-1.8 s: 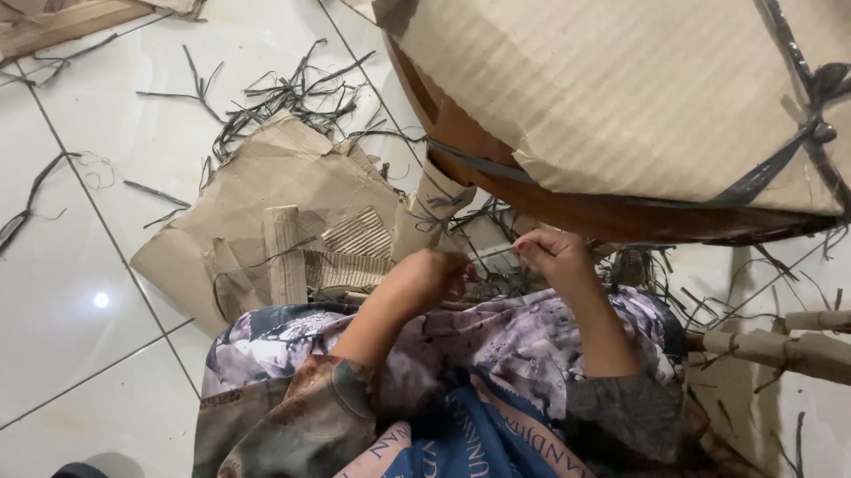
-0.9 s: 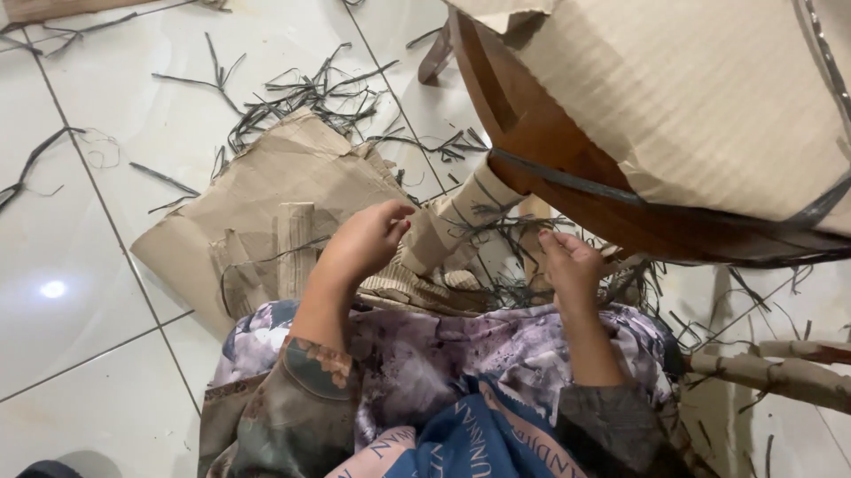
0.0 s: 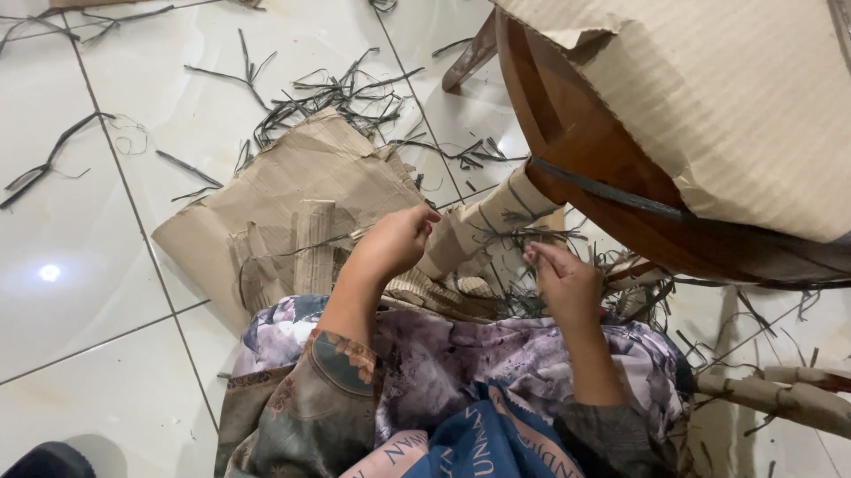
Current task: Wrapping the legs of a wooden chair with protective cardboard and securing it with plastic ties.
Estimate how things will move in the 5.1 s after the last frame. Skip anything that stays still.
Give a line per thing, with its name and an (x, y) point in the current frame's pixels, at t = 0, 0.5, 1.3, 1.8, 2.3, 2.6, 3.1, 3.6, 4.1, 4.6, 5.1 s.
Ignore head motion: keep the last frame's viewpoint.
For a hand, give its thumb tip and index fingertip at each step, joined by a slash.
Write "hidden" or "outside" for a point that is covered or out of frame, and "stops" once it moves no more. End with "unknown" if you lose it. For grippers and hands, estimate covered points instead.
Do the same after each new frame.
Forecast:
black plastic tie: (485, 234) (500, 242) (477, 231) (466, 243) (480, 265) (479, 267) (484, 266) (470, 257) (461, 268) (464, 268) (467, 251)
left hand: (430, 230)/(439, 222) (449, 237)/(461, 225) (462, 221)/(471, 213) (439, 253)/(440, 252) (472, 277)/(482, 278) (479, 275)/(477, 279) (476, 267)/(473, 265) (471, 257)/(472, 251) (443, 268)/(445, 258) (452, 273)/(462, 287) (429, 228)/(437, 239)
right hand: (531, 262)/(526, 249) (553, 268)/(553, 281) (506, 238)/(501, 241) (497, 268)/(494, 261) (480, 292)/(468, 283) (470, 293)/(468, 286) (482, 277)/(480, 278) (475, 270)/(465, 270) (481, 286)/(473, 280) (481, 280)/(478, 271) (502, 273)/(503, 282)

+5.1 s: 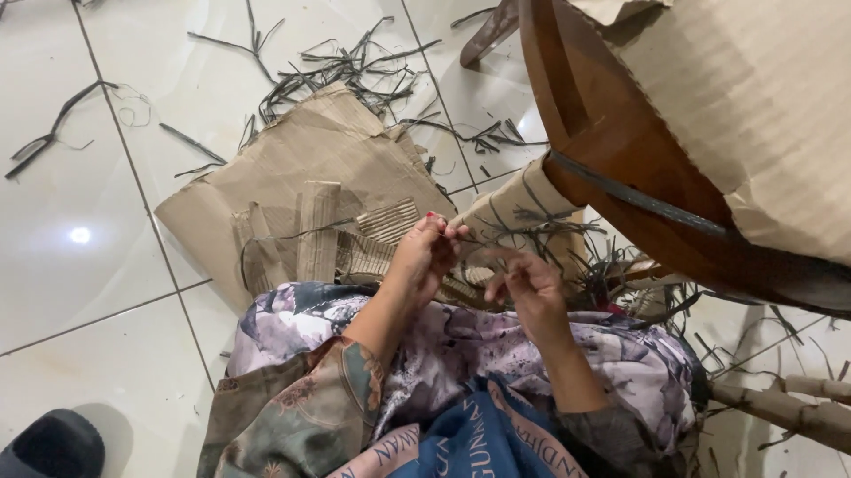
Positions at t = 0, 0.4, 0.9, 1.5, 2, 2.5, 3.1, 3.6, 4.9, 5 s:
black plastic tie: (472, 242) (476, 243) (483, 249) (482, 258) (483, 252) (481, 251) stops
left hand: (434, 214)/(442, 227) (446, 211)/(452, 228) (483, 250)/(481, 256) (492, 261)/(490, 254) (492, 260)/(489, 249) (484, 263)/(484, 252) (483, 263)/(483, 253) (481, 264)/(482, 255) (469, 256)/(476, 251) (471, 258)/(476, 251)
right hand: (507, 268)/(508, 278) (494, 252)/(499, 251) (495, 267)/(499, 267) (462, 286)/(464, 289) (491, 266)/(491, 260) (479, 250)/(484, 248) (486, 257)/(490, 252) (485, 256)/(486, 253) stops

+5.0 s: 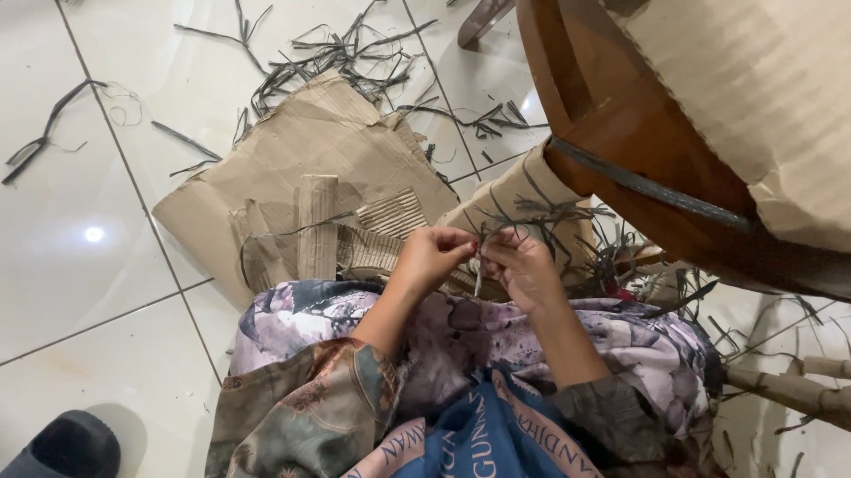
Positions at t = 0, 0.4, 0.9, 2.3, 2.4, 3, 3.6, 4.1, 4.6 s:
small metal cutter blade: (479, 278) (512, 272) hidden hidden hidden hidden hidden hidden hidden
left hand: (473, 248)/(478, 241) (482, 249)/(481, 244) (481, 249)/(482, 251) (457, 331)/(452, 314) (460, 343)/(457, 316) (485, 349)/(481, 342) (488, 347)/(488, 339) (493, 347)/(490, 343) (503, 340)/(506, 318)
right hand: (482, 249)/(490, 241) (484, 249)/(487, 242) (477, 267)/(484, 244) (522, 295)/(513, 287) (514, 300)/(512, 284) (568, 269)/(576, 254) (554, 296)/(535, 289) (565, 242)/(562, 240) (597, 242)/(584, 235)

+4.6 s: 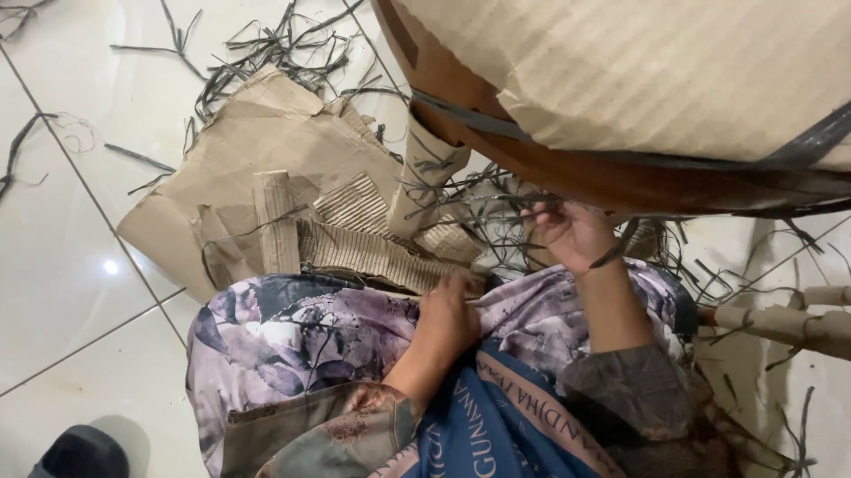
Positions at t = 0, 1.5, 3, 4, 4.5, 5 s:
black plastic tie: (512, 219) (441, 255) (427, 191) (420, 237) (423, 233) (413, 224)
small metal cutter blade: hidden (490, 280) (495, 198) hidden hidden hidden
left hand: (470, 312)/(470, 290) (413, 256)/(404, 254) (392, 195)/(391, 152) (417, 236)/(431, 239) (419, 244)/(429, 240) (408, 224)/(404, 213)
right hand: (557, 201)/(543, 195) (472, 267)/(473, 259) (465, 186)/(477, 194) (439, 256)/(429, 252) (429, 242)/(420, 228) (429, 235)/(418, 229)

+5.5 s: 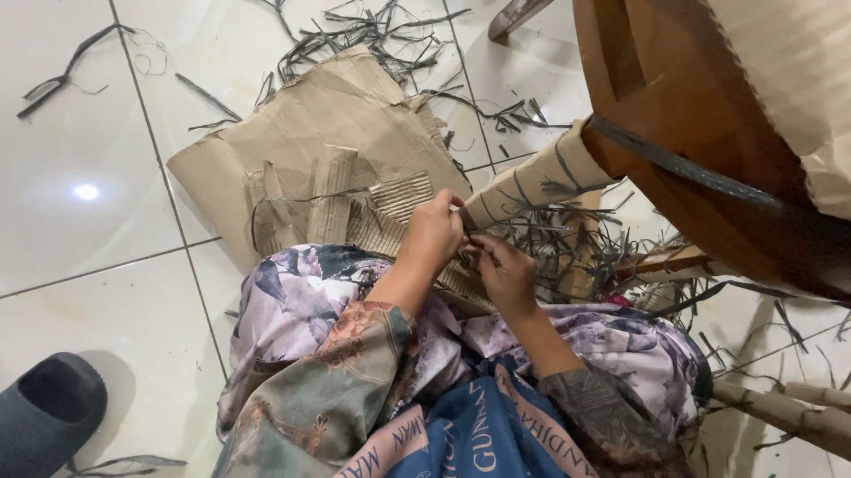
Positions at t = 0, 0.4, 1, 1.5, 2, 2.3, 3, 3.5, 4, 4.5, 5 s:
left hand: (455, 214)/(460, 211) (455, 207)/(448, 212) (455, 208)/(448, 209) (459, 252)/(465, 257) (408, 234)/(422, 232) (471, 233)/(462, 241) (473, 233)/(472, 229) (475, 235)/(469, 230) (476, 238)/(472, 232) (473, 247)/(474, 236) (473, 242)/(468, 230)
right hand: (481, 246)/(472, 235) (481, 244)/(462, 231) (475, 259)/(460, 251) (478, 264)/(460, 258) (507, 234)/(513, 235) (505, 230)/(512, 227) (486, 257)/(481, 252) (476, 258)/(484, 245) (480, 248)/(480, 247) (481, 237)/(481, 235) (487, 244)/(477, 235)

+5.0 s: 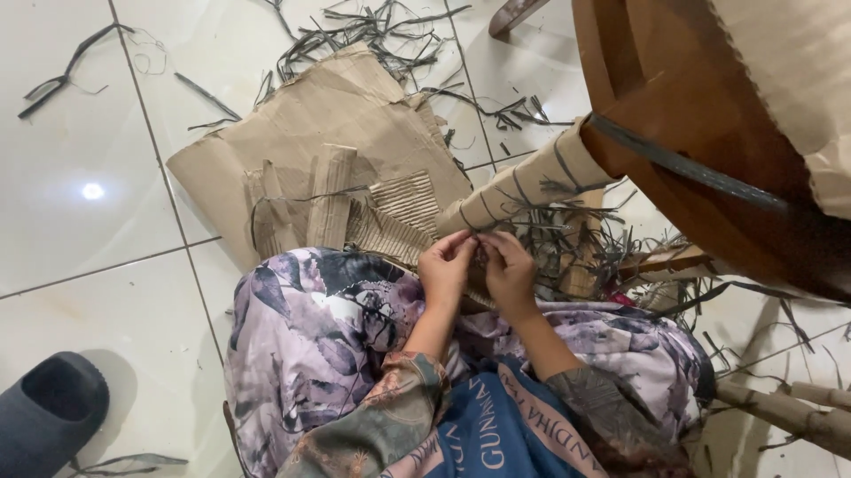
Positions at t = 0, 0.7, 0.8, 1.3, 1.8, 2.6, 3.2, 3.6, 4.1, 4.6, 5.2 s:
wooden chair wrapped in cardboard: (739, 109) (739, 109) (739, 109) (739, 109) (739, 109) (739, 109) (739, 109) (753, 91) (767, 61) (778, 27) (775, 70)
left hand: (474, 241)/(469, 230) (464, 239)/(465, 235) (455, 237)/(458, 234) (454, 247)/(449, 234) (469, 261)/(461, 265) (463, 221)/(464, 236) (485, 46)/(510, 70) outside (541, 13)/(568, 28) (616, 101)/(639, 99) (663, 211)/(684, 193)
right hand: (488, 244)/(478, 235) (481, 243)/(483, 244) (496, 235)/(488, 237) (550, 251)/(548, 241) (506, 276)/(503, 273) (592, 313)/(592, 332) (733, 313)/(708, 343) (724, 270)/(695, 302) (830, 284)/(753, 281) outside outside

